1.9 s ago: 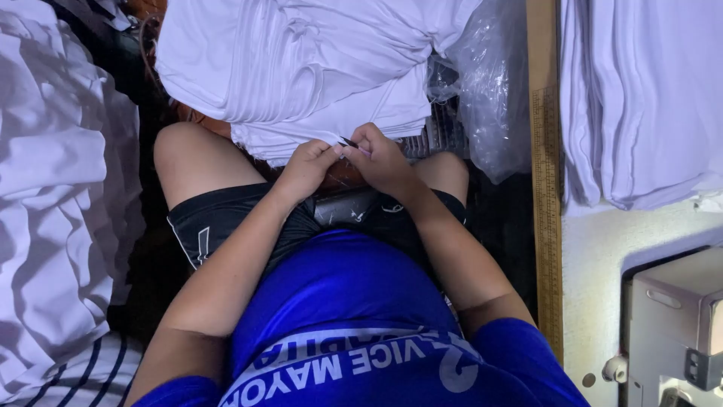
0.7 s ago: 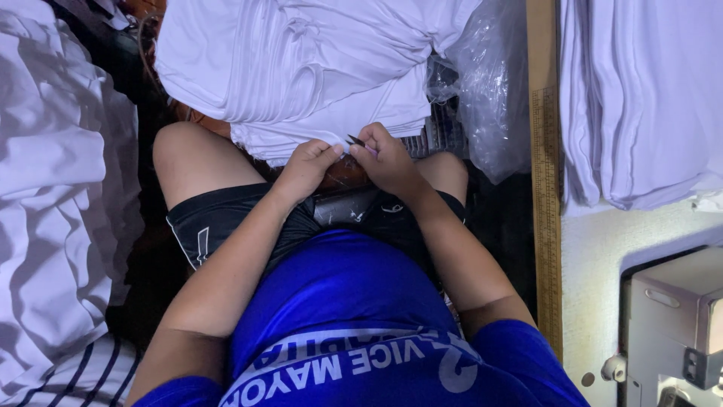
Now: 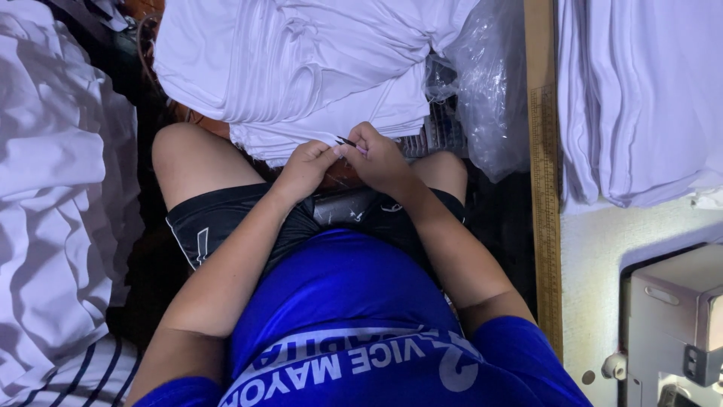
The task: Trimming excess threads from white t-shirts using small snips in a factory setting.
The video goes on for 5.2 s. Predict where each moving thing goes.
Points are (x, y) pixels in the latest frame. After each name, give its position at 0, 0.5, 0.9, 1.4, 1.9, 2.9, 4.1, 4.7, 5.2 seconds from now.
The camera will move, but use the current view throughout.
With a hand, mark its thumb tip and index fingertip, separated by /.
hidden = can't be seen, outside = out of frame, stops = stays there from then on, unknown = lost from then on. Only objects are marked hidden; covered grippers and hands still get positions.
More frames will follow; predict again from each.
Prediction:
pink thread snips with black blades: (355, 146) (379, 138) (363, 132) (381, 167) (377, 136) (363, 141) (368, 127) (389, 108) (382, 117)
left hand: (340, 147)/(344, 158) (338, 142)/(338, 156) (341, 141)/(337, 156) (335, 141)/(336, 157) (328, 108)/(327, 122) (310, 56)/(308, 38) (340, 151)/(343, 143) (341, 117)/(335, 131) (343, 124)/(338, 136)
right hand: (345, 148)/(352, 146) (372, 141)/(378, 136) (349, 133)/(352, 119) (365, 169)/(381, 177) (362, 134)/(362, 131) (355, 141)/(359, 146) (359, 130)/(357, 134) (375, 115)/(370, 111) (367, 113)/(364, 111)

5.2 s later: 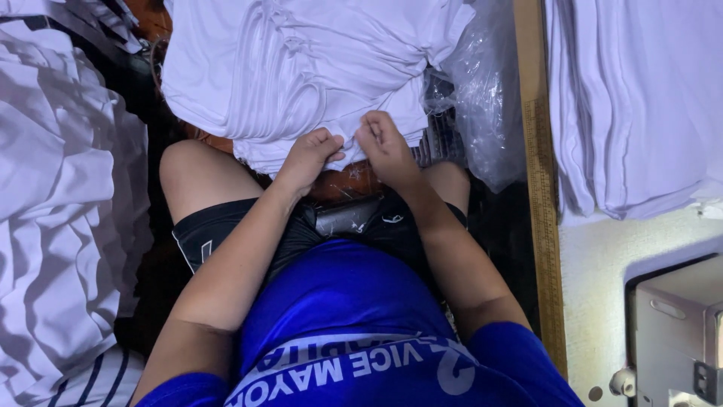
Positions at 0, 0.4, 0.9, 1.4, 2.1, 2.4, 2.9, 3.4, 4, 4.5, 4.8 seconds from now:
pink thread snips with black blades: (376, 132) (367, 145) (374, 149) (353, 152) (370, 132) (353, 146) (364, 150) (358, 155) (369, 148) (336, 159) (352, 136)
left hand: (341, 138)/(336, 150) (343, 138)/(340, 150) (335, 104)/(338, 106) (306, 85)/(311, 75) (332, 135)/(333, 144) (338, 138)/(344, 146) (339, 147)/(334, 155) (338, 148)/(334, 156) (332, 132)/(330, 140) (316, 72)/(308, 75) (299, 116)/(298, 110)
right hand: (362, 129)/(359, 127) (360, 150)/(365, 141) (360, 150)/(367, 143) (343, 152)/(349, 162) (359, 136)/(356, 131) (342, 145)/(344, 134) (358, 152)/(361, 149) (348, 160)/(352, 152) (362, 152)/(365, 146) (334, 163)/(336, 162) (342, 137)/(343, 150)

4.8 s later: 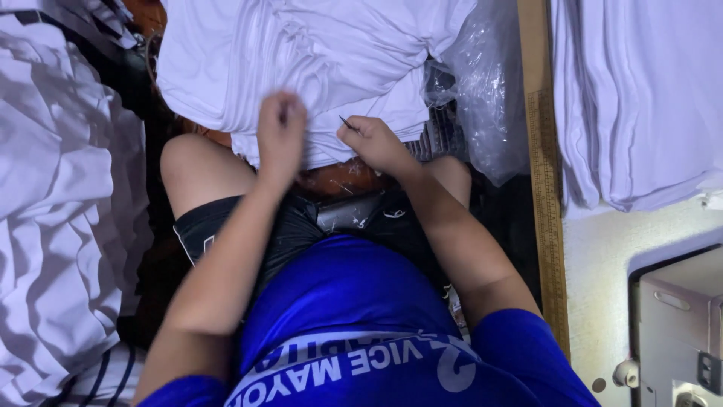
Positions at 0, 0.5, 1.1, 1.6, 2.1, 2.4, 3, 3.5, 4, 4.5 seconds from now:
pink thread snips with black blades: (351, 127) (340, 122) (364, 148) (359, 140) (350, 145) (369, 152) (348, 154) (341, 150) (338, 109) (346, 105)
left hand: (297, 106)/(296, 100) (347, 150)/(342, 151) (335, 144)/(333, 152) (335, 146)/(335, 160) (334, 149)/(334, 162) (335, 117)/(331, 120) (315, 69)/(305, 42) (307, 70)/(298, 45) (342, 148)/(340, 125) (336, 131)/(337, 142)
right hand: (341, 128)/(342, 142) (332, 127)/(332, 133) (350, 147)/(348, 137) (353, 142)/(352, 135) (347, 147)/(349, 143) (356, 149)/(367, 152) (346, 158)/(353, 159) (340, 157)/(343, 151) (326, 115)/(333, 120) (335, 112)/(332, 111)

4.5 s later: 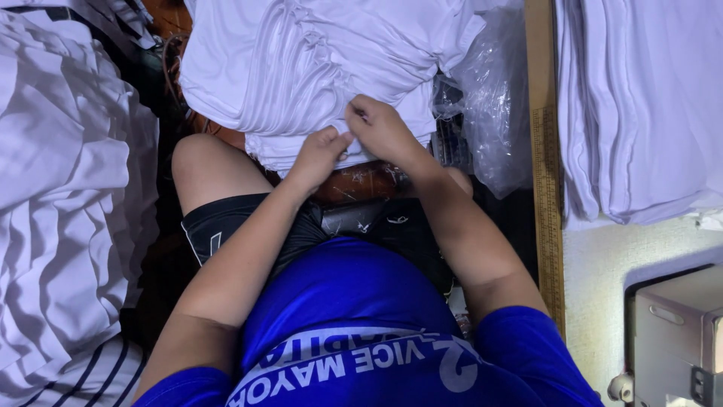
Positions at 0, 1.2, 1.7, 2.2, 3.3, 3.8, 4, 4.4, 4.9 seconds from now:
pink thread snips with black blades: (360, 113) (378, 138) (371, 156) (372, 157) (368, 154) (421, 173) (475, 203) (598, 272) (599, 279)
bunch of white t-shirts: (328, 66) (325, 71) (325, 72) (326, 72) (324, 71) (324, 64) (324, 60) (329, 42) (330, 45)
left hand: (348, 137)/(348, 148) (351, 145)/(347, 155) (350, 143)/(347, 154) (350, 146)/(350, 155) (348, 148)/(351, 153) (364, 146)/(353, 138) (359, 118)/(351, 119) (344, 75)/(312, 11) (347, 90)/(322, 45)
right hand: (350, 118)/(347, 118) (376, 137)/(373, 139) (362, 157)/(365, 151) (364, 159)/(367, 153) (360, 153)/(365, 151) (417, 177)/(429, 163) (504, 202)/(525, 187) (595, 272)/(608, 263) (480, 246)/(489, 227)

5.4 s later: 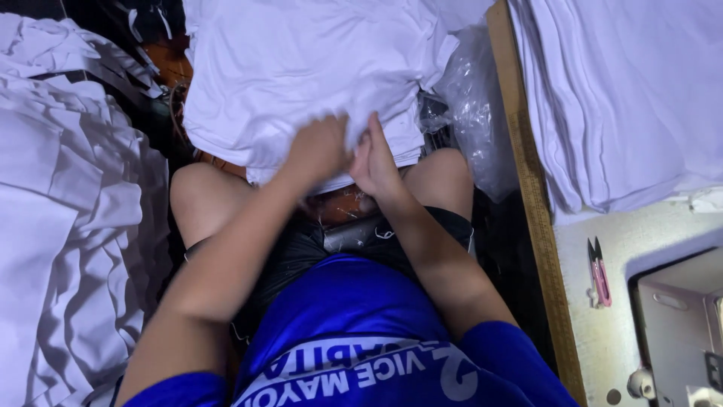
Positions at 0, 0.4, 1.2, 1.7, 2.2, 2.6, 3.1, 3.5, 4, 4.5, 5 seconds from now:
bunch of white t-shirts: (314, 75) (308, 79) (257, 37) (208, 1) (209, 19) (201, 18) outside outside outside outside outside
left hand: (355, 152)/(343, 123) (350, 203)/(358, 190) (214, 84)/(194, 76) (231, 86)/(209, 61) (163, 62)/(186, 49) (191, 53)/(194, 61) (200, 37)/(187, 45) (199, 45)/(194, 48) (235, 53)/(225, 56) (245, 64)/(244, 44) (253, 78)/(217, 48)
right hand: (373, 110)/(346, 115) (345, 111)/(342, 109) (328, 150)/(348, 166) (197, 82)/(232, 54) (230, 52)/(236, 48) (240, 41)/(245, 38) (257, 16)/outside outside (223, 95)/(211, 41) (251, 21)/(178, 9) (224, 53)/(235, 41)

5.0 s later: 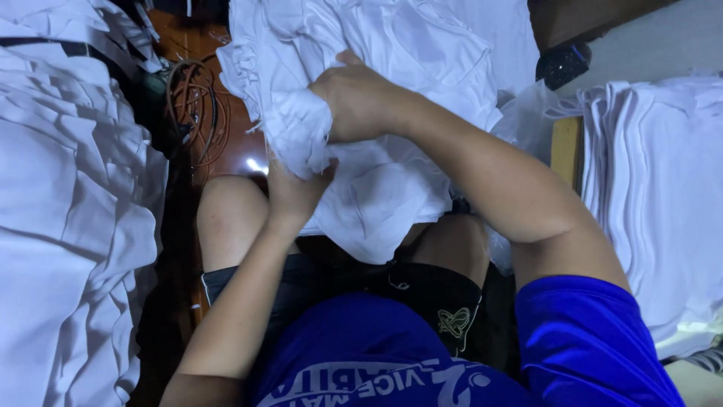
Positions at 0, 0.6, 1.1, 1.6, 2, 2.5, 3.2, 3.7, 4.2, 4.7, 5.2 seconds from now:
pink thread snips with black blades: (591, 371) (591, 371) (591, 371) (591, 371) (591, 371) (591, 371) (599, 366) (599, 375) (393, 222) (399, 192) (408, 233)
bunch of white t-shirts: (356, 124) (458, 144) (467, 248) (515, 191) (417, 204) (438, 219) (438, 219) (438, 219) (412, 196) (430, 192) (440, 197)
left hand: (333, 159)/(304, 122) (396, 145)/(356, 94) (391, 155)/(371, 119) (350, 134)/(348, 131) (301, 202)/(304, 178) (360, 200)/(363, 185) (415, 264)/(408, 261) (403, 270)/(410, 259) (391, 264)/(395, 253) (407, 222)/(405, 234) (412, 233)/(417, 238)
right hand: (316, 136)/(334, 129) (368, 152)/(391, 133) (444, 199)/(459, 178) (417, 225)/(435, 194) (391, 250)/(408, 222) (411, 309)/(407, 304) (614, 379)/(649, 376) (636, 404)/(624, 397) (407, 235)/(412, 238) (410, 212)/(404, 216) (428, 245)/(426, 251)

